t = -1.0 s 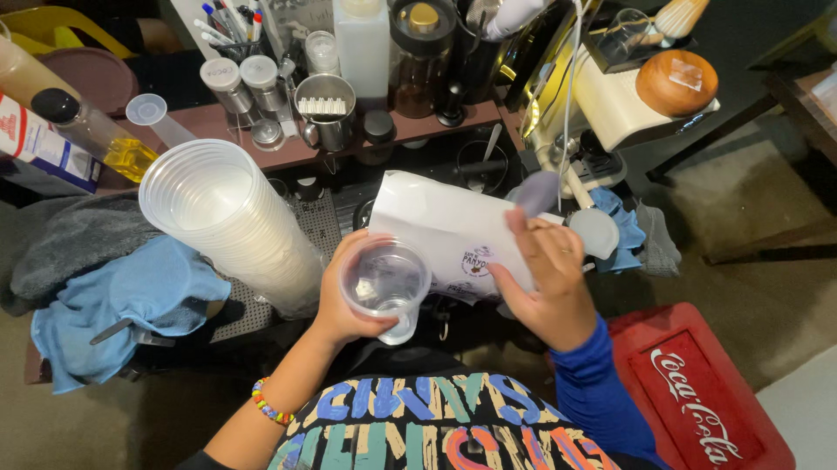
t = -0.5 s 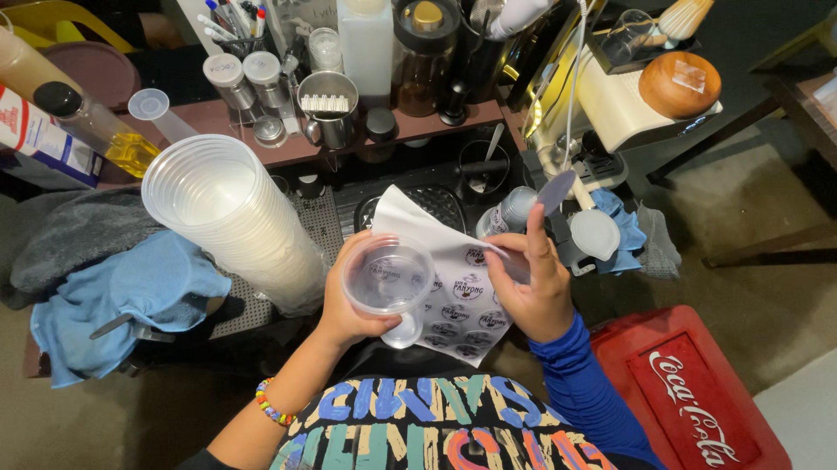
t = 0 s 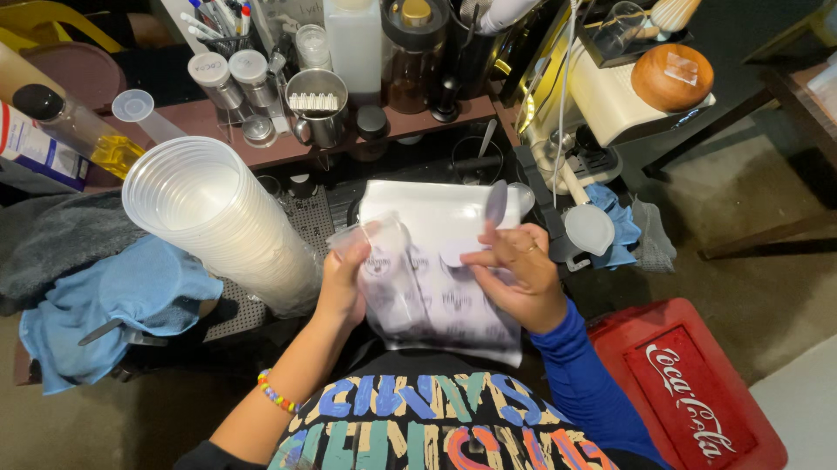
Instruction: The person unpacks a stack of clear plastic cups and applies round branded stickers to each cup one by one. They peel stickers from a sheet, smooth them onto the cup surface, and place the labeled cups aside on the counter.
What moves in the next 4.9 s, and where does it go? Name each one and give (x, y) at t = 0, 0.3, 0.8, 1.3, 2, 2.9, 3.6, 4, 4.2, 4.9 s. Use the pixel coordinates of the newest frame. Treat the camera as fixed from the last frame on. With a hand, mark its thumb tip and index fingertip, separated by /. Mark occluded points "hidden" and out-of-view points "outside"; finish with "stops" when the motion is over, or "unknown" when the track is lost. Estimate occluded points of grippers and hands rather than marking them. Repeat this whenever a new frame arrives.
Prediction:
sheet of round logo stickers: (438, 272) (401, 235) (413, 250) stops
clear plastic cup: (386, 281) (373, 259) (400, 271) (398, 266) (411, 270) (408, 255) (516, 211) (519, 202) (504, 207) (504, 207)
clear plastic cup: (382, 270) (366, 251) (397, 264) (396, 257) (410, 260) (386, 233) (376, 229) (376, 248) (379, 254) (389, 247)
round logo sticker: (459, 251) (479, 240) (462, 237) (439, 268) (430, 275) (409, 238) (512, 215) (504, 199) hidden hidden
round logo sticker: (496, 205) (538, 187) (551, 160) (516, 156) (497, 170) (491, 187) (651, 174) (608, 144) (495, 161) (419, 249)
left hand: (365, 248)/(377, 228) (345, 217)/(348, 211) (393, 245)/(389, 230) (362, 228)/(402, 229) (407, 274)/(403, 223) (352, 231)/(375, 203) (318, 219)/(357, 219) (323, 217)/(374, 218) (337, 220)/(381, 218) (383, 254)/(380, 204)
right hand: (479, 265)/(491, 218) (485, 268)/(540, 197) (479, 242)/(547, 176) (461, 262)/(514, 172) (450, 262)/(501, 173) (421, 295)/(491, 195) (554, 243)/(663, 187) (517, 202)/(593, 141) (487, 219)/(497, 173) (433, 244)/(451, 180)

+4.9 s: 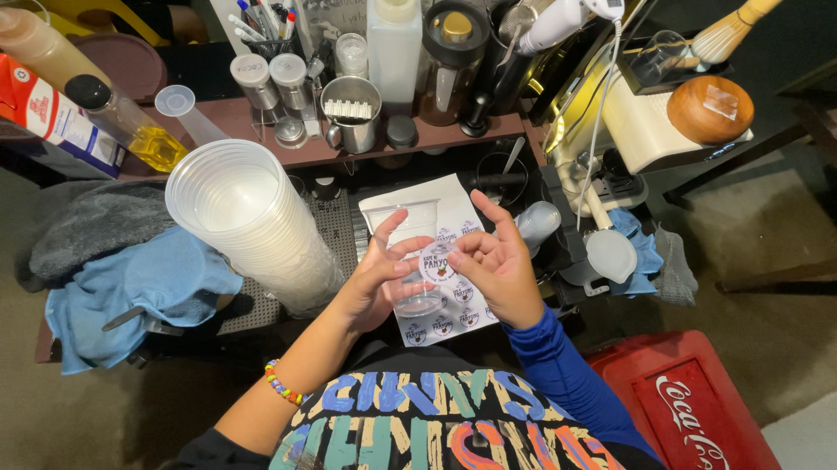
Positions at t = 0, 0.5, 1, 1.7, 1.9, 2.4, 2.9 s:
sheet of round logo stickers: (432, 260) (432, 260) (432, 260) (432, 260) (432, 255) (438, 257) (455, 265)
clear plastic cup: (408, 257) (407, 259) (405, 269) (535, 201) (551, 212) (537, 215) (537, 215)
round logo sticker: (438, 262) (423, 265) (413, 276) (541, 183) hidden hidden hidden
left hand: (403, 266)/(401, 213) (407, 272)/(402, 214) (399, 276)/(412, 218) (412, 266)/(392, 247) (394, 265)/(368, 253) (410, 268)/(407, 249) (431, 261)/(424, 250)
right hand: (453, 258)/(475, 195) (440, 262)/(465, 195) (430, 278)/(488, 189) (548, 220)/(572, 188) (562, 201)/(582, 171) (431, 255)/(423, 219) (445, 270)/(439, 256)

